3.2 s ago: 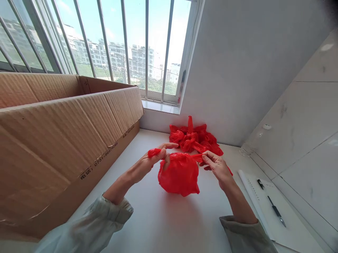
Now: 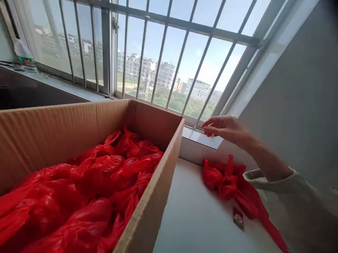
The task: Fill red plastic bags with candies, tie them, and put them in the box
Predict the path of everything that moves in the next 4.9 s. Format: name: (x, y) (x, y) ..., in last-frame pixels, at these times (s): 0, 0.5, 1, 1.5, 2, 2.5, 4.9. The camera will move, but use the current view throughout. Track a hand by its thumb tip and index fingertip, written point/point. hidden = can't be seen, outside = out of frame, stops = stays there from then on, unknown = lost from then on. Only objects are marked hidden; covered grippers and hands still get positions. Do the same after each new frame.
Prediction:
red plastic bag of candies: (228, 185) (229, 182) (233, 194) (223, 230) (221, 233) (215, 222) (253, 232)
right hand: (202, 129)/(201, 131) (246, 186)/(244, 182) (248, 193)/(245, 191) (241, 220)/(234, 217) (237, 230)/(235, 219) (258, 222)/(261, 228) (320, 234)/(294, 199)

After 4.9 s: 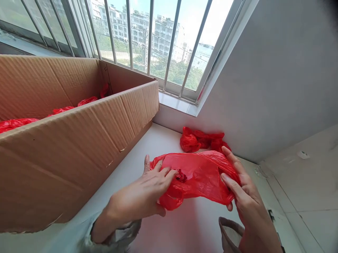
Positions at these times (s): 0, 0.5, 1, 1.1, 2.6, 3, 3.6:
red plastic bag of candies: (194, 177) (193, 167) (193, 178) (199, 177) (193, 176) (186, 182) (192, 179)
left hand: (158, 212)/(175, 179) (153, 172)/(158, 186) (173, 225)/(175, 212) (182, 248)/(190, 213) (154, 183)/(169, 173) (153, 184)/(169, 170) (166, 179)/(172, 172)
right hand: (223, 172)/(225, 152) (230, 164)/(252, 144) (221, 175)/(218, 160) (227, 176)/(225, 160) (192, 181)/(182, 187) unknown

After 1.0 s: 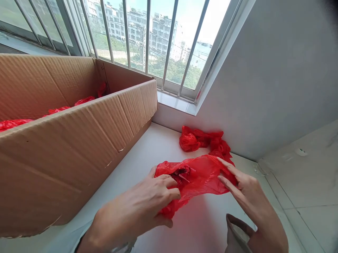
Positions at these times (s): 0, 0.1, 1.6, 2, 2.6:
red plastic bag of candies: (193, 178) (198, 176) (192, 176) (185, 181) (192, 179)
left hand: (173, 225)/(175, 213) (182, 249)/(190, 213) (154, 183)/(168, 173) (152, 184)/(168, 170) (165, 179)/(172, 172)
right hand: (221, 174)/(217, 159) (226, 174)/(224, 159) (191, 181)/(182, 187) unknown

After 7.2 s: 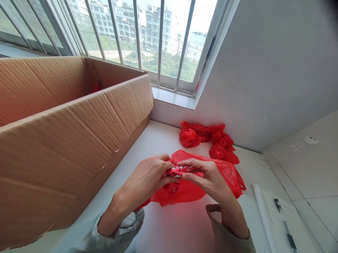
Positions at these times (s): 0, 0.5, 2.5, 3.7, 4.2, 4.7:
left hand: (179, 173)/(172, 181) (185, 186)/(175, 185) (148, 204)/(172, 162) (148, 208)/(167, 162) (149, 208)/(167, 163) (153, 200)/(168, 162)
right hand: (181, 175)/(177, 167) (185, 168)/(185, 174) unknown

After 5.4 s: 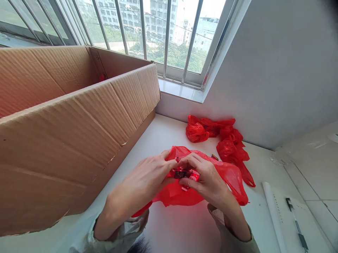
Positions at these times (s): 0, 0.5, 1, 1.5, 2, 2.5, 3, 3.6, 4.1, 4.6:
small dark wrapped candy: (181, 174) (181, 174) (172, 184) stops
dark red candy packet with white label: hidden hidden hidden (178, 163) (177, 162) (180, 163) (181, 169) (181, 172) (185, 160) (185, 162)
left hand: (174, 175)/(179, 178) (175, 167)/(175, 183) (167, 161)/(179, 165) (164, 163)/(177, 168) (170, 167)/(176, 163) (177, 168)/(169, 173) (177, 169)/(168, 178) (180, 168)/(175, 177) (179, 163)/(176, 172) (178, 164)/(174, 172)
right hand: (184, 178)/(179, 170) (184, 174)/(181, 171) (176, 168)/(170, 169) (178, 166)/(173, 164) (187, 163)/(179, 164) (185, 167)/(181, 167) (186, 168)/(182, 166) (186, 169)/(182, 172) (188, 162)/(183, 159) (182, 169)/(179, 163)

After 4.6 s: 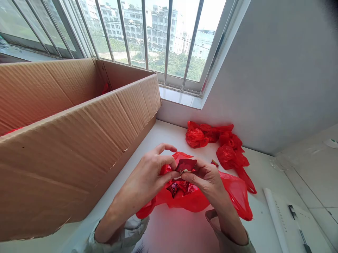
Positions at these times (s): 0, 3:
left hand: (178, 170)/(175, 178) (168, 171)/(176, 177)

